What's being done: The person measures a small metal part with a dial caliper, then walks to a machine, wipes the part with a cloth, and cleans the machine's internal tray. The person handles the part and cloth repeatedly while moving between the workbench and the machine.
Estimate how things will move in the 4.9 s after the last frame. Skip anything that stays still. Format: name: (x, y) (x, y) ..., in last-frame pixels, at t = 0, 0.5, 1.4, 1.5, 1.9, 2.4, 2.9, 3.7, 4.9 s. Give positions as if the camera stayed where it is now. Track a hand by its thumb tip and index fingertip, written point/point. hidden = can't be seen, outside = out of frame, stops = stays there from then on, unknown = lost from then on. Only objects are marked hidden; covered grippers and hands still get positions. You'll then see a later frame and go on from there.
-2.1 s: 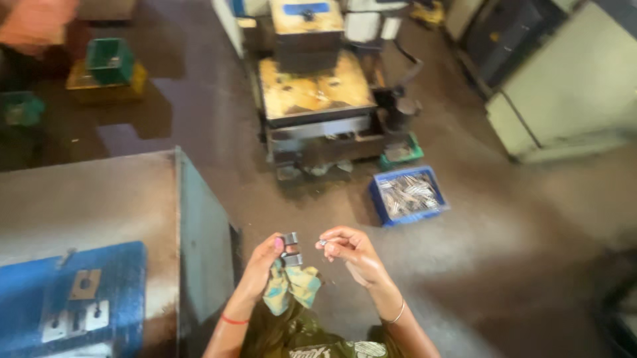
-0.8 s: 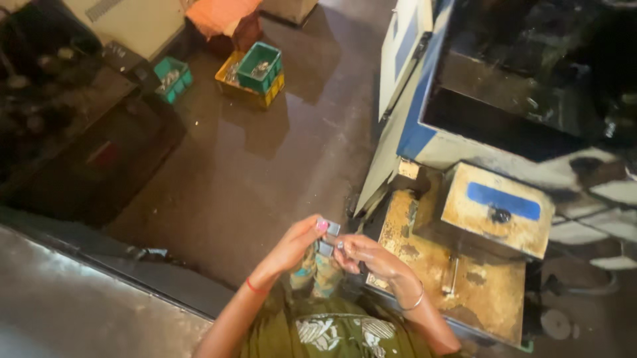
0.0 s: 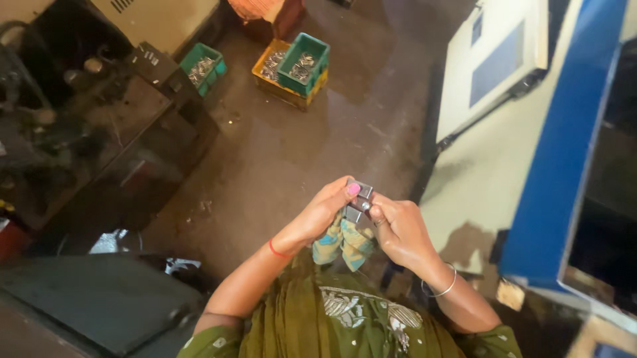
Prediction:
U-shaped steel snap gauge: (357, 201) (357, 129) outside outside outside outside outside outside outside
yellow and teal patterned cloth: (343, 243) (333, 165) outside outside outside outside outside outside outside
small machined steel pin: (365, 206) (362, 128) outside outside outside outside outside outside outside
left hand: (355, 186)/(357, 200) (356, 114)/(356, 129) outside outside outside outside outside outside outside
right hand: (371, 205)/(358, 198) (366, 126)/(356, 117) outside/(435, 1) outside outside outside outside outside outside

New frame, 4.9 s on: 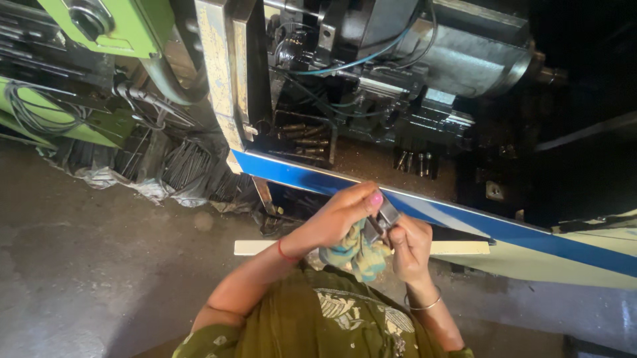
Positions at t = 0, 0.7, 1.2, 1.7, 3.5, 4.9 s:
U-shaped steel snap gauge: (380, 218) (357, 188) (361, 196) (371, 210) (332, 128) (330, 130)
yellow and teal patterned cloth: (354, 253) (346, 229) (348, 238) (349, 245) (335, 168) (334, 174)
small machined steel pin: (384, 230) (379, 194) (365, 198) (376, 216) (340, 134) (337, 136)
left hand: (377, 196)/(374, 213) (344, 168)/(351, 187) (350, 173)/(359, 194) (368, 188)/(374, 201) (330, 130)/(335, 134) (328, 131)/(334, 138)
right hand: (399, 231)/(379, 218) (389, 189)/(375, 184) (374, 207)/(376, 198) (381, 218)/(367, 207) outside unknown

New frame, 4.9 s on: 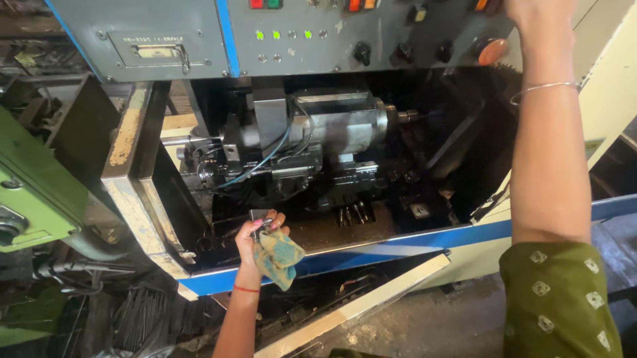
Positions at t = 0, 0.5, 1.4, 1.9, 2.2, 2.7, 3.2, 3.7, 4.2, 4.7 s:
U-shaped steel snap gauge: (259, 220) (261, 219) (268, 213) (273, 213) (310, 239) (341, 315) outside outside (432, 311) (539, 253)
yellow and teal patterned cloth: (278, 257) (279, 256) (285, 250) (288, 249) (315, 282) (316, 347) outside outside (427, 350) (542, 288)
small machined steel pin: (267, 222) (269, 221) (275, 215) (279, 215) (323, 247) (349, 325) outside outside hidden hidden
left hand: (256, 221)/(265, 224) (259, 221)/(266, 224) (265, 215)/(273, 218) (271, 211)/(278, 215) (315, 248)/(313, 240) (342, 302)/(348, 310) outside (486, 356)/(481, 356) (430, 299)/(434, 306) (538, 256)/(538, 255)

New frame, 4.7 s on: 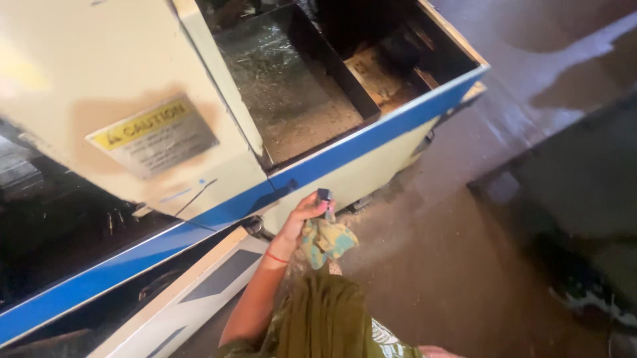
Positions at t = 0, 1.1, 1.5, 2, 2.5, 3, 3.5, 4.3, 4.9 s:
U-shaped steel snap gauge: (325, 201) (326, 176) (324, 179) (289, 181) (297, 144) (287, 137) (282, 139) (286, 120) (367, 83)
yellow and teal patterned cloth: (326, 241) (356, 202) (357, 206) (316, 191) (314, 158) (310, 156) (303, 155) (329, 150) (392, 129)
small machined steel pin: hidden hidden hidden hidden hidden hidden hidden (356, 53) (381, 69)
left hand: (322, 206)/(328, 202) (328, 180)/(326, 170) (323, 187)/(327, 179) (287, 182)/(288, 180) (289, 140)/(284, 143) (282, 137)/(277, 141) (276, 140)/(274, 144) (288, 117)/(286, 112) (360, 79)/(369, 79)
right hand: (420, 326)/(417, 326) (349, 122)/(341, 122) (349, 122)/(343, 126) (354, 127)/(344, 128) (359, 104)/(352, 106) (261, 75)/(251, 72) (234, 67)/(234, 54) (361, 56)/(352, 57) (388, 69)/(379, 69)

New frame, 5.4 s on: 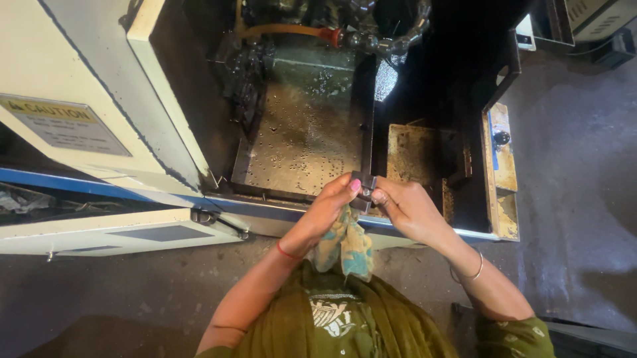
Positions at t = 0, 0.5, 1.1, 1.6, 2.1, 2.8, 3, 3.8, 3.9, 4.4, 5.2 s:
U-shaped steel snap gauge: (362, 191) (307, 153) (302, 160) (308, 162) (316, 166) (319, 165) (324, 168) (255, 202) (224, 237) outside outside
yellow and teal patterned cloth: (344, 246) (318, 204) (310, 209) (312, 212) (309, 216) (312, 213) (313, 215) (274, 258) (257, 290) outside outside
small machined steel pin: (366, 192) (450, 174) (356, 155) (359, 167) (344, 156) (327, 166) (325, 170) (354, 167) (343, 176) (246, 239) hidden
left hand: (358, 180)/(371, 185) (305, 150)/(315, 157) (295, 155)/(308, 161) (304, 158)/(314, 156) (311, 159)/(321, 164) (313, 158)/(325, 160) (319, 160)/(330, 164) (248, 207)/(258, 203) (220, 244)/(232, 240) outside outside
right hand: (374, 191)/(372, 195) (443, 170)/(422, 182) (359, 146)/(348, 137) (358, 148)/(353, 138) (352, 154)/(348, 146) (333, 165)/(332, 167) (332, 167)/(336, 173) (368, 161)/(352, 152) (357, 164)/(341, 155) (240, 232)/(232, 224) outside

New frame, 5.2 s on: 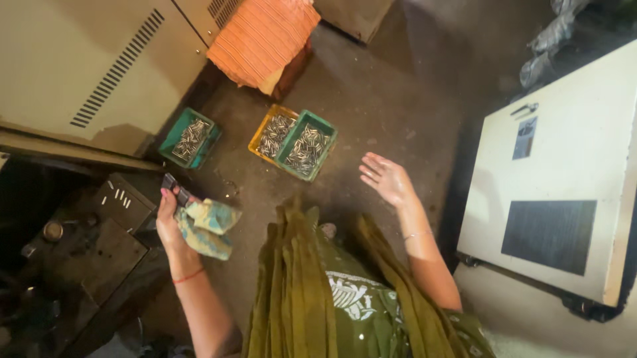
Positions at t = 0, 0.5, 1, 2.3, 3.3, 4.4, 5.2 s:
U-shaped steel snap gauge: (175, 189) (380, 99) (539, 269) outside outside outside outside
yellow and teal patterned cloth: (207, 226) (382, 156) (500, 324) outside outside outside outside
left hand: (164, 189)/(177, 189) (376, 111)/(383, 113) (534, 276)/(556, 271) outside outside outside outside
right hand: (382, 157)/(371, 153) (473, 238)/(472, 213) (501, 352)/(531, 349) outside outside stops

